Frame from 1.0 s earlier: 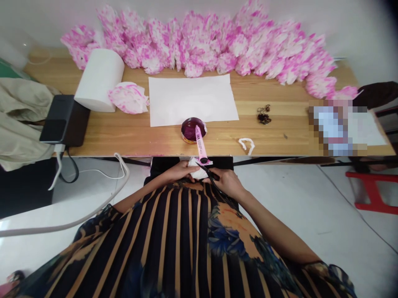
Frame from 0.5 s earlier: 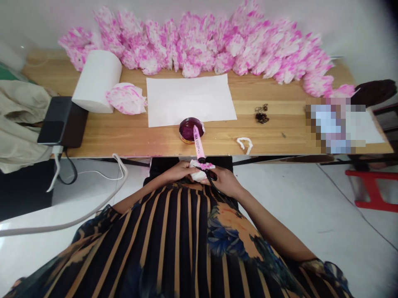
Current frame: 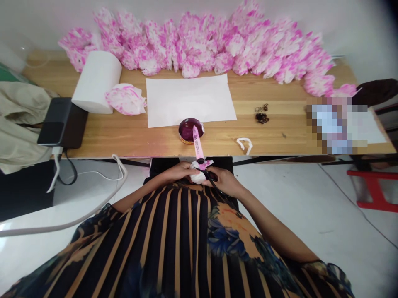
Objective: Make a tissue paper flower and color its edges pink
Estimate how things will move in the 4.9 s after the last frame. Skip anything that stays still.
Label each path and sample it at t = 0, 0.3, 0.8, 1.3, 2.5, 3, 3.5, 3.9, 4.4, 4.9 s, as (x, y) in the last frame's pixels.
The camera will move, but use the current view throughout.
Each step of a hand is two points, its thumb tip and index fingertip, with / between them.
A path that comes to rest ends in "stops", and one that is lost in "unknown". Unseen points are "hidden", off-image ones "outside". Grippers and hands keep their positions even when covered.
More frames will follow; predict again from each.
black scissors: (208, 175) (208, 175) (209, 174) (256, 196) (288, 107) stops
white tissue with small pink marks: (197, 175) (198, 176) (198, 175) (187, 173) (205, 78) (197, 63) (197, 69) (202, 65) (201, 66) (207, 75)
left hand: (202, 174)/(200, 175) (202, 175)/(198, 177) (203, 173)/(198, 176) (188, 171)/(190, 173) (207, 81)/(206, 48) (205, 64)/(180, 21) (201, 73)/(184, 47) (203, 78)/(194, 70) (199, 72)/(191, 75) (204, 82)/(196, 80)
right hand: (201, 181)/(203, 176) (200, 181)/(204, 178) (202, 176)/(205, 176) (246, 205)/(238, 186) (222, 83)/(211, 60) (207, 76)/(203, 68) (209, 81)/(208, 80) (210, 79)/(210, 79) (209, 78)/(212, 78) (209, 76)/(205, 75)

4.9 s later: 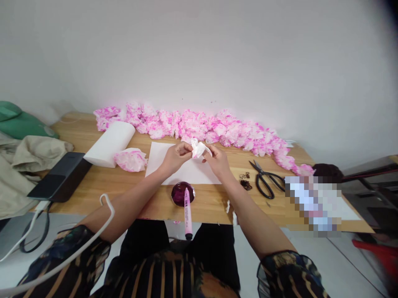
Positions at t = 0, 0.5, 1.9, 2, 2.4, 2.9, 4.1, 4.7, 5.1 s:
white tissue with small pink marks: (199, 149) (196, 152) (194, 148) (194, 149) (193, 155) (196, 153) (194, 148) stops
left hand: (196, 154)/(191, 151) (184, 136)/(186, 137) (188, 146)/(186, 144) (187, 145)/(185, 143) (190, 146)/(186, 148) (187, 144)/(188, 146) (184, 145)/(179, 134) (199, 157)/(194, 152) (196, 155)/(195, 157)
right hand: (200, 150)/(198, 147) (205, 150)/(201, 145) (201, 146)/(200, 144) (202, 146)/(201, 144) (197, 149)/(196, 144) (206, 140)/(211, 151) (203, 143)/(205, 149) (205, 137)/(199, 146) (206, 137)/(197, 148)

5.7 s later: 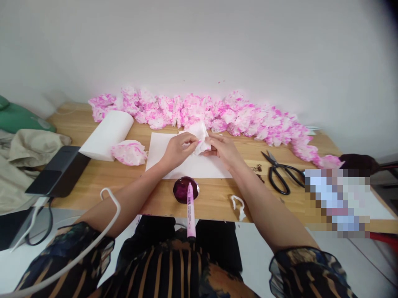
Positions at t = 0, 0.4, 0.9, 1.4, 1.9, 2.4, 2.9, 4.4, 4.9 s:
white tissue with small pink marks: (200, 137) (193, 138) (186, 133) (186, 137) (196, 138) (195, 138) (195, 138) (199, 143) (197, 143)
left hand: (196, 143)/(195, 147) (178, 127)/(175, 133) (152, 116)/(154, 119) (161, 114)/(162, 121) (180, 128)/(172, 119) (188, 142)/(184, 124) (195, 142)/(189, 117) (195, 134)/(193, 133) (189, 129)/(187, 136)
right hand: (202, 138)/(201, 139) (206, 143)/(203, 141) (210, 147)/(207, 146) (209, 146)/(206, 146) (209, 139)/(205, 137) (205, 139)/(202, 138) (197, 145)/(196, 133) (211, 133)/(213, 137) (210, 131)/(214, 123)

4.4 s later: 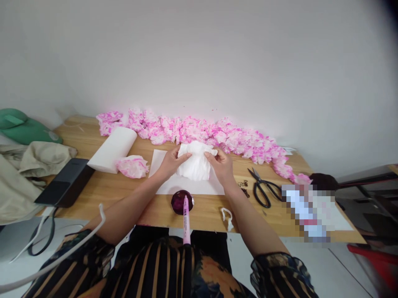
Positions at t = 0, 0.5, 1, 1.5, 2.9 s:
white tissue with small pink marks: (195, 161) (194, 160) (192, 156) (194, 155) (172, 158)
pink-edged crumpled tissue: (133, 166) (133, 166) (133, 166) (133, 166) (149, 171)
left hand: (192, 153)/(190, 151) (187, 149)/(185, 153) (182, 147)/(182, 149) (183, 145)/(179, 147) (150, 166)/(151, 156)
right hand: (205, 153)/(207, 156) (205, 152)/(208, 143) (199, 160)/(203, 162) (202, 157)/(206, 160) (161, 174)/(157, 168)

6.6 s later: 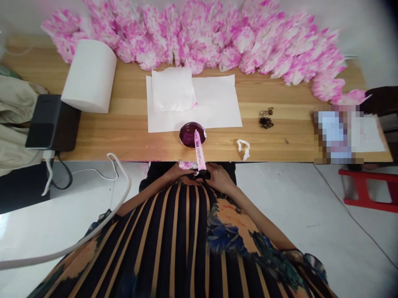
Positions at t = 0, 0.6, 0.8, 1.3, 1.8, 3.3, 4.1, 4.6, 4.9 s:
black scissors: (203, 173) (205, 172) (207, 171) (206, 171) (210, 171) (209, 171) (206, 172) (213, 167) (213, 173)
pink-edged crumpled tissue: (187, 166) (189, 165) (189, 164) (191, 165) (200, 170) (196, 170) (197, 172) (195, 168) (187, 165)
left hand: (197, 173)/(195, 167) (201, 173)/(198, 172) (200, 172)/(199, 172) (203, 174)/(202, 173) (202, 173)/(201, 170) (200, 169)/(197, 170) (203, 173)/(195, 174) (198, 169)/(194, 170) (195, 165)/(191, 163)
right hand: (198, 178)/(199, 167) (200, 177)/(206, 175) (201, 178)/(204, 170) (200, 178)/(202, 167) (203, 175)/(207, 174) (202, 177)/(205, 169) (199, 175)/(203, 173) (204, 167)/(207, 167) (208, 172)/(211, 172)

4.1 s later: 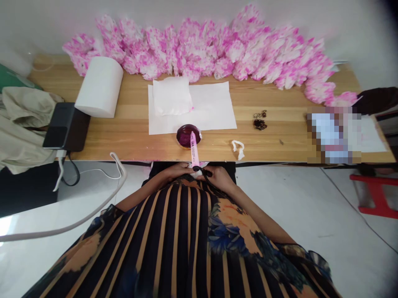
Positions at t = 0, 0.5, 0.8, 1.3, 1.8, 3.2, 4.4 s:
black scissors: (204, 172) (211, 168) (211, 174) (208, 172) (206, 171) (206, 171) (203, 171)
pink-edged crumpled tissue: (195, 172) (194, 169) (186, 167) (188, 165) (192, 170) stops
left hand: (201, 173)/(194, 175) (196, 170)/(193, 172) (194, 166)/(191, 164) (190, 166)/(192, 163) (192, 169)/(194, 164) (193, 170)/(190, 173) (195, 174)/(192, 171)
right hand: (198, 176)/(202, 175) (203, 168)/(206, 169) (207, 174)/(210, 174) (203, 177)/(206, 170) (200, 176)/(204, 167) (202, 175)/(208, 175) (197, 177)/(202, 171)

